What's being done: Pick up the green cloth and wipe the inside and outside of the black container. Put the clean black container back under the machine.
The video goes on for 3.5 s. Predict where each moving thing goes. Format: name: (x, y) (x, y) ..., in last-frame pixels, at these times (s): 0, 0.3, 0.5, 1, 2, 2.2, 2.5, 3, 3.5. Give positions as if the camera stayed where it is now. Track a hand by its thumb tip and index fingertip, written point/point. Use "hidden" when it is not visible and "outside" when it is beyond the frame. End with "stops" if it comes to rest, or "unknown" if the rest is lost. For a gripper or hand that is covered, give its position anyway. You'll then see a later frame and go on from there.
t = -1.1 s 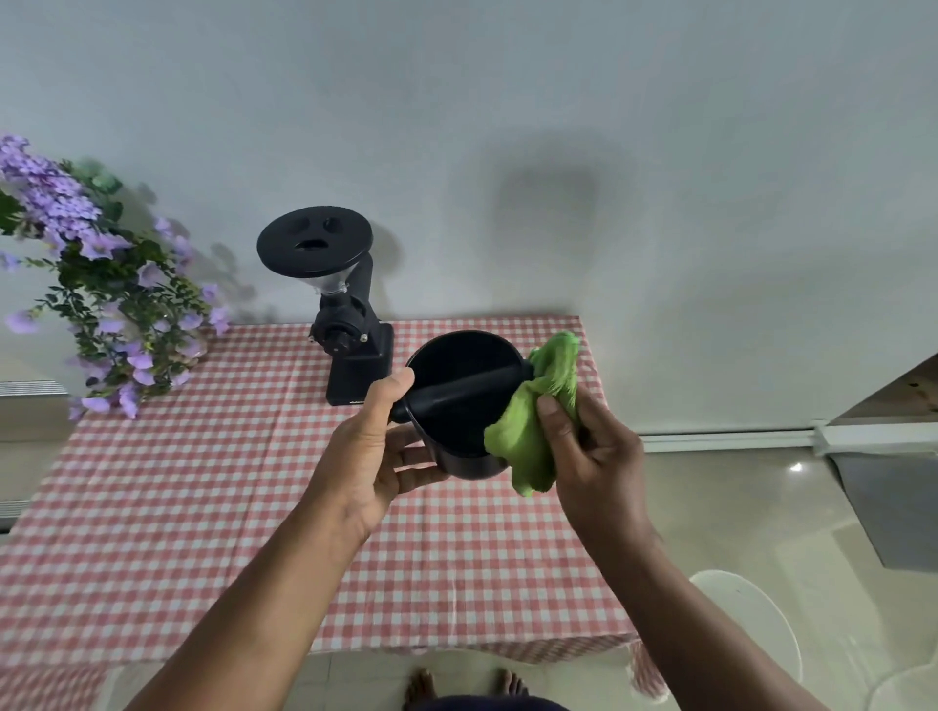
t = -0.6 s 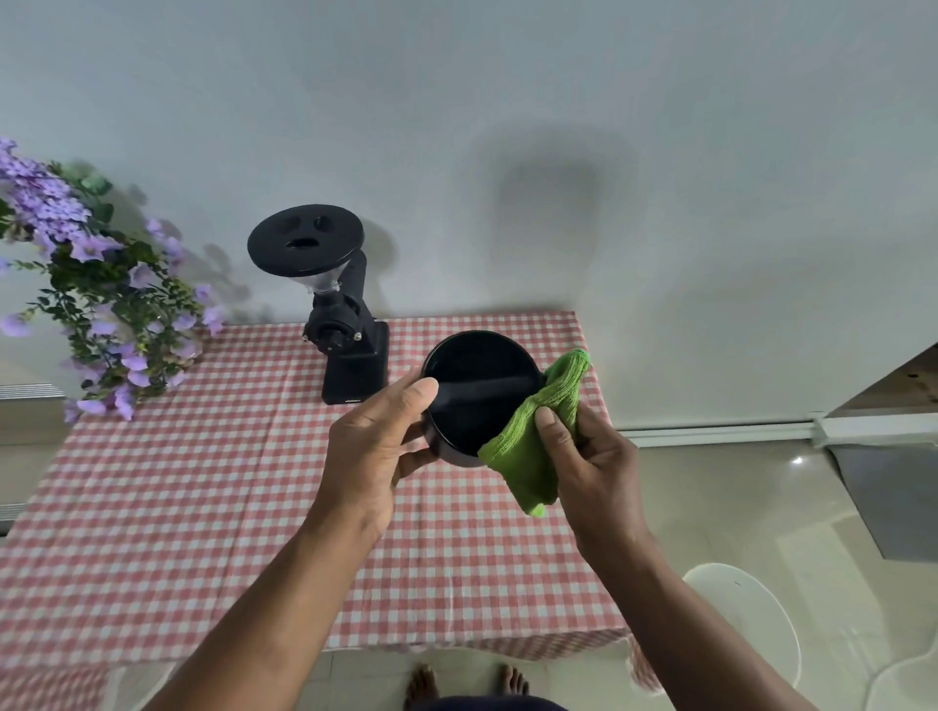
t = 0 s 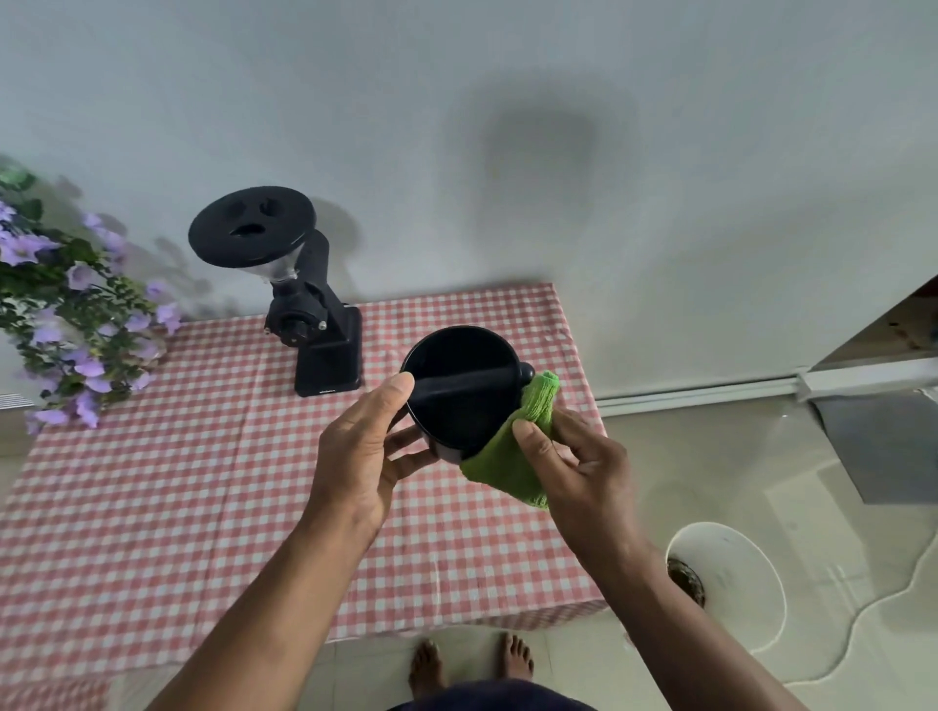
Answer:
black container with crossbar: (463, 393) (476, 406) (484, 415) (478, 430) (446, 450) (397, 443) (313, 439) (303, 412) (318, 402)
green cloth: (514, 447) (544, 466) (560, 469) (582, 442) (565, 527) stops
left hand: (406, 386)/(416, 384) (424, 396)/(425, 395) (433, 403)/(435, 401) (427, 420)/(437, 426) (381, 437)/(398, 442) (332, 448)/(352, 449) (262, 444)/(272, 443) (259, 419)/(262, 411) (276, 405)/(274, 402)
right hand: (525, 425)/(512, 417) (570, 413)/(544, 417) (568, 425)/(554, 432) (584, 477)/(573, 445) (502, 432)/(496, 419) (452, 430)/(447, 417) (368, 431)/(356, 419) (341, 401)/(345, 391) (354, 393)/(361, 389)

